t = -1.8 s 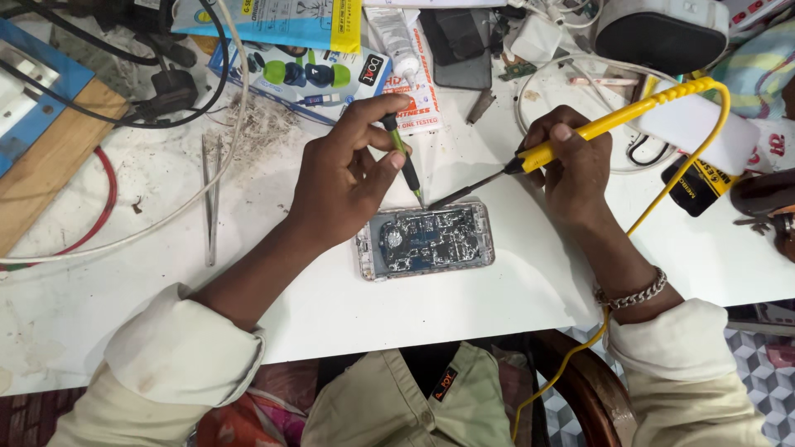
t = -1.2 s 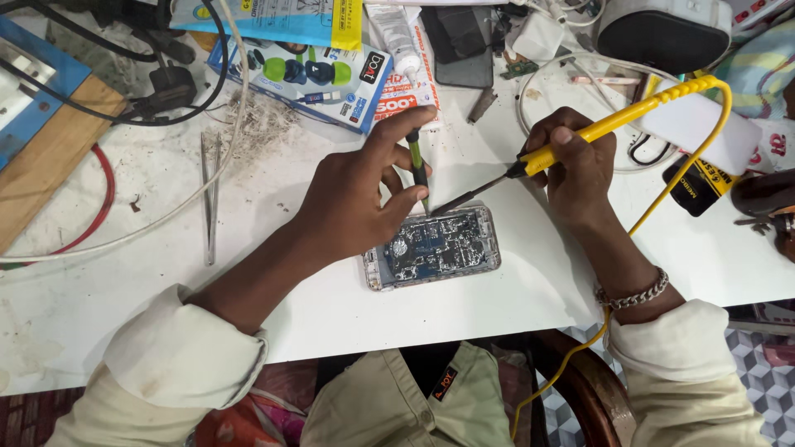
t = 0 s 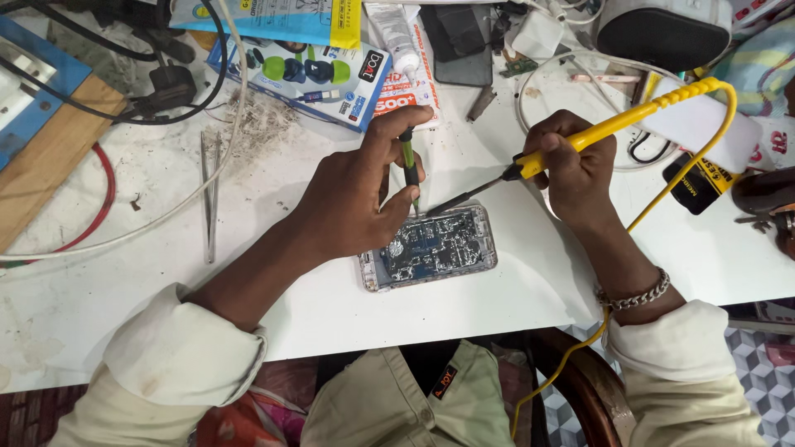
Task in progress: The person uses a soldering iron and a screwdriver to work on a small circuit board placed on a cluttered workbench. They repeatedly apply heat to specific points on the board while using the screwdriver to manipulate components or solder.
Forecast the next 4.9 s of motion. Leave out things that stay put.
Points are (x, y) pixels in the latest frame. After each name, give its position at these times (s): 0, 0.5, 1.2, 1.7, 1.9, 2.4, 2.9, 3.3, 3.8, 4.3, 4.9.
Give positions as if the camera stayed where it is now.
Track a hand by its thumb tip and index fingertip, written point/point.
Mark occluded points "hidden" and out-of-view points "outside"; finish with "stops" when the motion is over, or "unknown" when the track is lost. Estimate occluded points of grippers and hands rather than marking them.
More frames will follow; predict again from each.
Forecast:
yellow soldering iron: (571, 144) (570, 144) (569, 144) (568, 147) (567, 147) (582, 132) (584, 133) (602, 140) (596, 139) stops
left hand: (410, 200)/(418, 113) (416, 198)/(417, 111) (415, 197)/(421, 120) (417, 196)/(421, 121) (416, 197)/(416, 121) (420, 199)/(415, 114) (421, 198)/(413, 110) (421, 192)/(412, 105) (423, 193)/(407, 101) (433, 207)/(424, 114) (431, 202)/(419, 111)
right hand: (548, 132)/(535, 150) (547, 133)/(536, 151) (547, 129)/(532, 150) (547, 132)/(534, 153) (546, 134)/(533, 153) (570, 119)/(553, 139) (569, 119)/(553, 140) (598, 121)/(591, 140) (588, 127)/(589, 149) stops

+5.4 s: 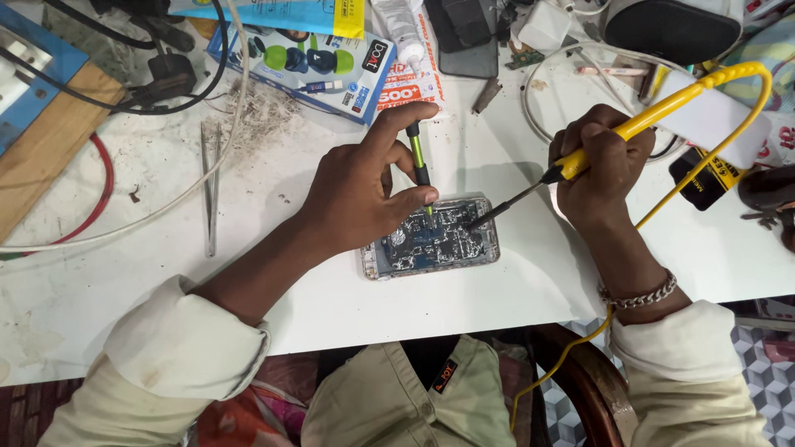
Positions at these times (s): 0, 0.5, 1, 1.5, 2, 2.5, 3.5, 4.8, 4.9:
right hand: (594, 130)/(593, 148) (595, 131)/(590, 153) (595, 132)/(590, 150) (593, 136)/(588, 157) (600, 128)/(586, 157) (596, 129)/(587, 154) (583, 127)/(572, 150) stops

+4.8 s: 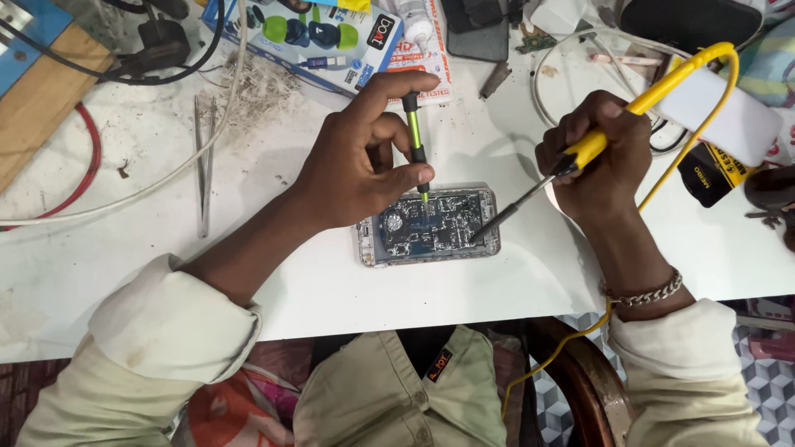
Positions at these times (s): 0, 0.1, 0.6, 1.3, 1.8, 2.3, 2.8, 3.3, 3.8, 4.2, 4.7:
left hand: (433, 175)/(428, 83) (433, 176)/(430, 86) (431, 179)/(434, 90) (426, 148)/(419, 72) (409, 122)/(402, 70) (419, 130)/(414, 78) (424, 139)/(424, 89) (428, 142)/(434, 95) (422, 136)/(426, 90) (425, 143)/(424, 98) (429, 150)/(427, 103)
right hand: (608, 107)/(586, 140) (605, 109)/(588, 136) (606, 109)/(589, 137) (607, 109)/(587, 137) (607, 109)/(592, 135) (614, 107)/(600, 138) (618, 108)/(606, 137) (615, 111)/(604, 146) (616, 121)/(599, 154) (609, 118)/(590, 149) (593, 121)/(569, 146)

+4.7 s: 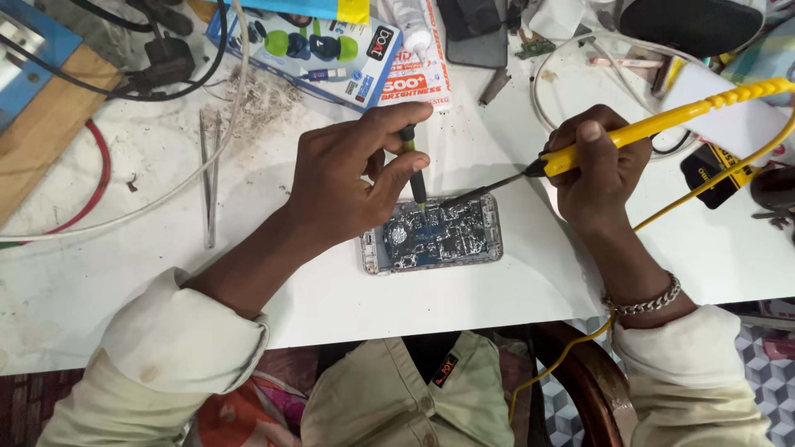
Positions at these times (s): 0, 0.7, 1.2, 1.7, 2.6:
yellow soldering iron: (596, 145) (595, 146) (603, 145) (595, 149) (628, 127)
green and black screwdriver: (415, 170) (425, 183) (405, 181) (410, 183) (375, 108)
left hand: (428, 158)/(424, 112) (440, 197)/(437, 90) (419, 186)/(416, 174) (424, 199)/(415, 193) (360, 100)/(367, 90)
right hand: (593, 125)/(571, 149) (584, 123)/(563, 150) (593, 126)/(571, 150) (582, 132)/(564, 156) (679, 93)/(629, 111)

